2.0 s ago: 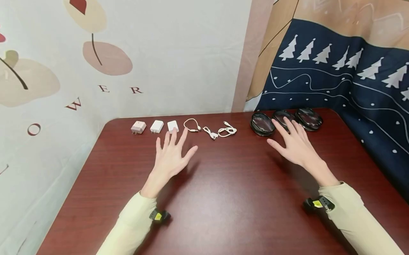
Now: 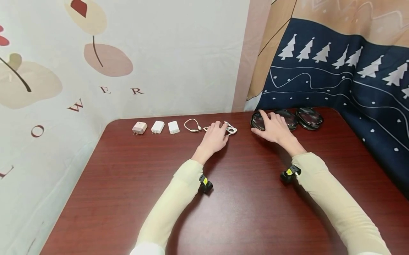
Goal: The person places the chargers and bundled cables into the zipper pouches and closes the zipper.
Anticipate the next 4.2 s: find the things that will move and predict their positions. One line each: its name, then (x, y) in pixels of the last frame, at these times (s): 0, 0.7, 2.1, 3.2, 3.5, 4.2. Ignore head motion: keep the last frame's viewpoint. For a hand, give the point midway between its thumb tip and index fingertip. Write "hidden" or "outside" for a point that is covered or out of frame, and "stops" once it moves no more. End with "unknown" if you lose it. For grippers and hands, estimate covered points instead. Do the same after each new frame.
clear oval zipper pouch with black trim: (260, 122) (260, 123) (256, 127) (246, 132) (241, 136) (237, 138)
coiled white cable bundle: (230, 130) (231, 129) (224, 127) (221, 125) (225, 129) (224, 128)
left hand: (222, 130) (223, 132) (217, 134) (213, 131) (217, 133) (217, 133)
right hand: (252, 119) (256, 123) (253, 123) (246, 127) (239, 131) (235, 134)

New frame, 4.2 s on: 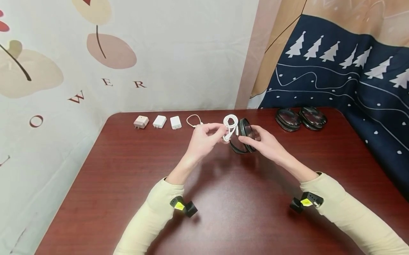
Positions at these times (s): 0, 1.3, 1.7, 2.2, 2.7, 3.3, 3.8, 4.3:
coiled white cable bundle: (230, 126) (230, 138) (231, 136) (232, 136) (233, 136) (233, 137) (236, 136) (238, 137)
left hand: (222, 130) (219, 135) (220, 133) (219, 127) (221, 130) (215, 128) (198, 122) (177, 117)

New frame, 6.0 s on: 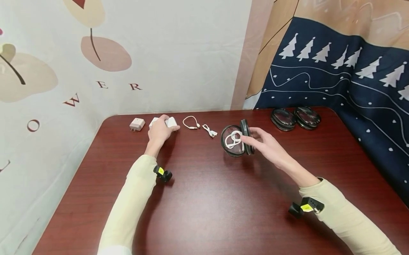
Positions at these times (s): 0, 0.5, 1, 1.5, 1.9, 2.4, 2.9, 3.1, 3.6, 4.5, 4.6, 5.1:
clear oval zipper pouch with black trim: (237, 139) (238, 138) (237, 137) (233, 137) (231, 138) (229, 138) stops
coiled white cable bundle: (234, 140) (235, 138) (233, 137) (230, 137) (227, 138) hidden hidden hidden hidden (217, 145) (218, 146) hidden
white wall charger: (171, 123) (176, 124) (189, 125) (204, 128) (214, 132) (219, 136) (221, 140) (222, 140) (223, 140) (225, 142) (225, 142) (230, 140)
left hand: (168, 123) (173, 125) (187, 125) (203, 131) (213, 136) (218, 139) (220, 142) (220, 142) (219, 140) (209, 133) (210, 134) (213, 134)
right hand: (239, 133) (240, 132) (239, 131) (235, 130) (231, 131) (226, 133) (224, 135) (224, 135) (226, 135) (225, 135) stops

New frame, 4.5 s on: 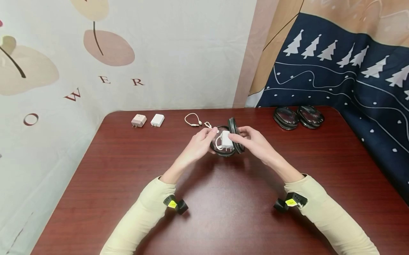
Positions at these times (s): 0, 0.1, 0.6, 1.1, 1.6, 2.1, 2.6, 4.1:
left hand: (211, 130) (212, 131) (215, 131) (217, 135) (218, 137) (217, 137) (217, 138) (222, 128)
right hand: (228, 133) (227, 134) (225, 134) (221, 138) (222, 139) (228, 137) (226, 142) (226, 142)

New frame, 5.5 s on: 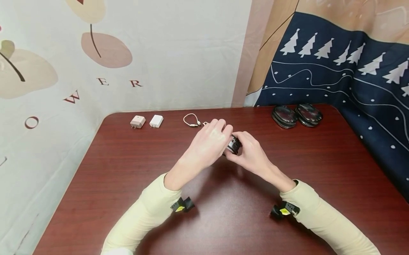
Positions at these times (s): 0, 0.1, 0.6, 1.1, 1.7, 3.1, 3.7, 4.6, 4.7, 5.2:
clear oval zipper pouch with black trim: (231, 144) (232, 144) (228, 143) (227, 142) (225, 143) (230, 138) (234, 134) (235, 142) (235, 141) (236, 135)
white wall charger: hidden hidden hidden hidden hidden (235, 142) (239, 135) (237, 145) (238, 144) (237, 137)
left hand: (222, 134) (220, 135) (214, 135) (209, 133) (203, 135) (207, 147) (211, 144) (209, 141) (209, 142) (212, 151)
right hand: (223, 144) (223, 144) (224, 145) (225, 146) (224, 147) (230, 143) (233, 137) (231, 141) (231, 141) (232, 134)

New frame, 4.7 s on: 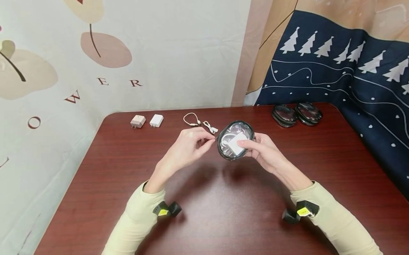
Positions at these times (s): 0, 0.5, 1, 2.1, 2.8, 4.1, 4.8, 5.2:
clear oval zipper pouch with black trim: (235, 140) (236, 134) (234, 133) (243, 120) (244, 117) (252, 112) (252, 117) (250, 120)
coiled white cable bundle: (229, 140) (229, 133) (227, 132) (234, 119) (237, 119) hidden hidden hidden
white wall charger: (238, 143) (237, 136) (235, 135) (242, 123) (246, 119) (254, 113) (255, 117) (253, 120)
left hand: (209, 141) (212, 150) (218, 153) (225, 128) (230, 120) (239, 115) (242, 121) (241, 125)
right hand: (231, 140) (232, 133) (229, 133) (238, 120) (241, 113) (253, 106) (254, 111) (253, 114)

